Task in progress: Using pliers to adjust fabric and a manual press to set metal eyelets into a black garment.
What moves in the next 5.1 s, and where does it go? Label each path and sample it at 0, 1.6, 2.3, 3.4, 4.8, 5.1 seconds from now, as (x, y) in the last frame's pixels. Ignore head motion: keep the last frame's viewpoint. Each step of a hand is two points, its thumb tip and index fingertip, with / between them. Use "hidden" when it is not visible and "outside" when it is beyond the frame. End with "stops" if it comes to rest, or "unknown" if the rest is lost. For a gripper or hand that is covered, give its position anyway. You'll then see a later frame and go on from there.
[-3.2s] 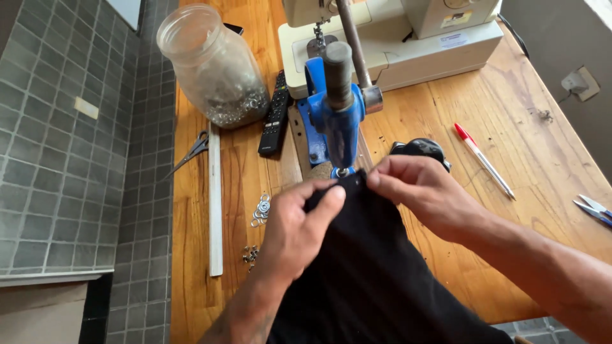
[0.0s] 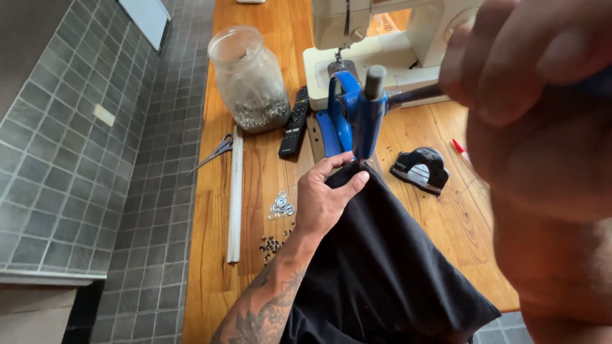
black garment: (378, 268) (377, 268) (382, 272) (379, 279) (403, 269) (397, 273)
metal lever of the blue press: (426, 93) hidden (382, 67) stops
left hand: (366, 175)/(354, 155) (352, 176)/(353, 167) (359, 195)/(356, 180) (327, 186)/(326, 185) (379, 205)/(382, 198) (373, 201)/(373, 201)

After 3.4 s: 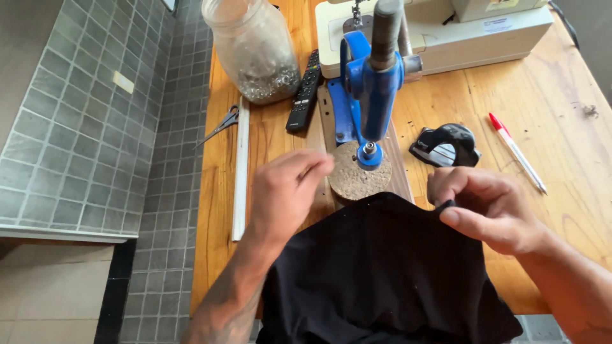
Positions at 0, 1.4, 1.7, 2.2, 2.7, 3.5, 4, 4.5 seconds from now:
black garment: (382, 272) (412, 261) (404, 265) (393, 244) (393, 244) (390, 250) (387, 249) (384, 252)
metal lever of the blue press: (404, 29) (404, 29) (404, 29) (404, 29) (404, 29) (404, 29) (399, 39) (388, 64)
left hand: (331, 165)/(330, 164) (389, 189)/(393, 180) (382, 184)/(383, 183) (365, 142)/(368, 151) (367, 143)/(364, 159) (376, 153)/(368, 137) (371, 152)/(367, 138) (371, 151)/(362, 122)
right hand: (445, 213)/(449, 214) (443, 172)/(435, 163) (398, 184)/(393, 170) (376, 136)/(379, 142) (373, 139)/(380, 151) (368, 141)/(379, 134) unknown

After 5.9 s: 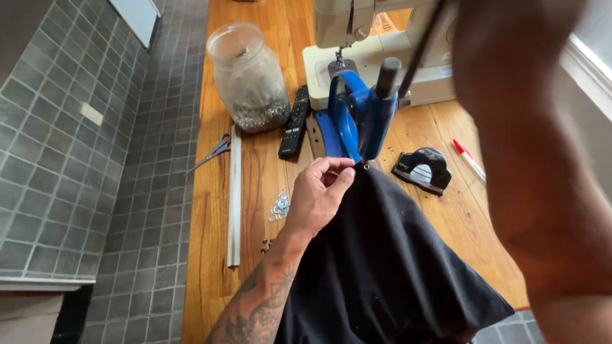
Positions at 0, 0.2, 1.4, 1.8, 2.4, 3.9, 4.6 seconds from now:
black garment: (384, 263) (384, 263) hidden (344, 312) (374, 287) (380, 278) (398, 264)
metal lever of the blue press: (426, 43) (394, 25) hidden (401, 54) stops
left hand: (352, 170)/(356, 166) (352, 168)/(356, 168) (286, 237)/(285, 227) (294, 230)/(292, 228) (363, 160)/(355, 161) (358, 167)/(356, 154) (365, 189)/(367, 192)
right hand: outside/(488, 2) (401, 37)/outside unknown

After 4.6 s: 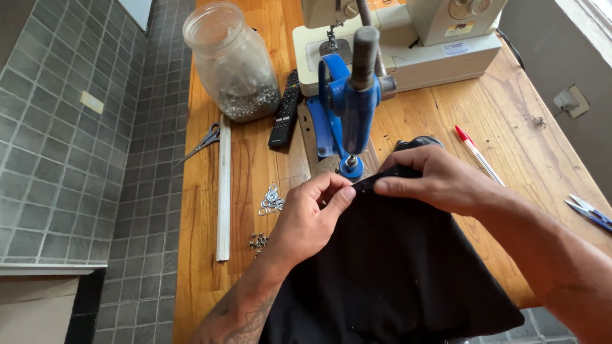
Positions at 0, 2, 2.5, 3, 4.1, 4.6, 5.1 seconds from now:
black garment: (387, 268) (378, 264) (369, 267) (368, 265) (379, 265) (382, 270) (389, 274)
metal lever of the blue press: (370, 31) hidden hidden (443, 101) hidden outside (373, 32)
small metal eyelet: hidden hidden hidden hidden hidden (356, 156) (367, 171)
left hand: (353, 187)/(357, 190) (353, 159)/(351, 153) (352, 160)/(344, 133) (323, 151)/(336, 138) (349, 166)/(348, 154) (348, 165)/(347, 154) (360, 175)/(361, 161)

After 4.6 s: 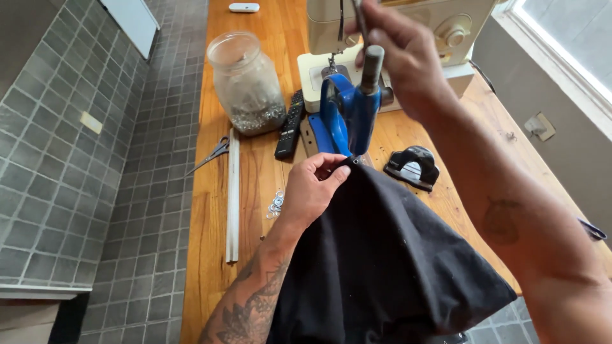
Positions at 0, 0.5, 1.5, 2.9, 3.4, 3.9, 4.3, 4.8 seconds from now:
black garment: (382, 263) (390, 260) (336, 302) (371, 288) (391, 271) (386, 248) (383, 244) (381, 244)
metal lever of the blue press: (361, 24) (370, 50) stops
small metal eyelet: (356, 161) (368, 170) hidden hidden hidden (390, 150) (385, 149) (380, 149)
small metal eyelet: hidden hidden (274, 246) (354, 159) hidden hidden hidden hidden
left hand: (349, 169)/(348, 160) (362, 173)/(363, 160) (277, 240)/(276, 236) (352, 159)/(349, 157) (365, 221)/(364, 217) (351, 167)/(350, 170) (346, 159)/(348, 167) (345, 158)/(342, 173)
right hand: (374, 32)/(362, 7) (372, 172)/(364, 154) (387, 300)/(391, 296) (398, 292)/(393, 288) (401, 202)/(398, 199) (366, 166)/(369, 170) (356, 155)/(360, 161) (350, 153)/(356, 160)

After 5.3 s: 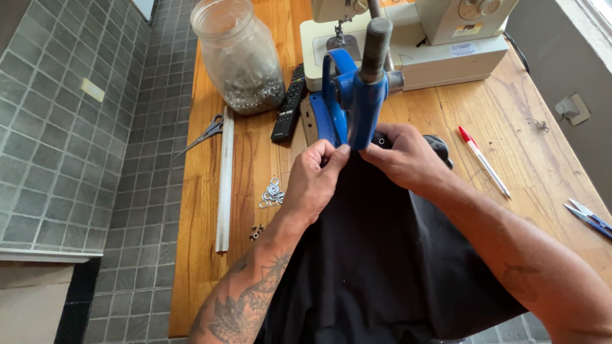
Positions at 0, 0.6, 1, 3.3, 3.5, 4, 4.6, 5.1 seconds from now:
black garment: (378, 250) (377, 251) (377, 249) (371, 257) (370, 257) (370, 258) (375, 257) (372, 289)
metal lever of the blue press: (379, 27) (379, 27) (379, 27) hidden (435, 135) (428, 121) (366, 12) (376, 33)
left hand: (349, 149)/(344, 169) (352, 146)/(348, 155) (349, 149)/(345, 156) (341, 158)/(340, 165) (343, 161)/(341, 164) (345, 155)/(345, 164) (341, 156)/(343, 162) (367, 199)/(368, 195)

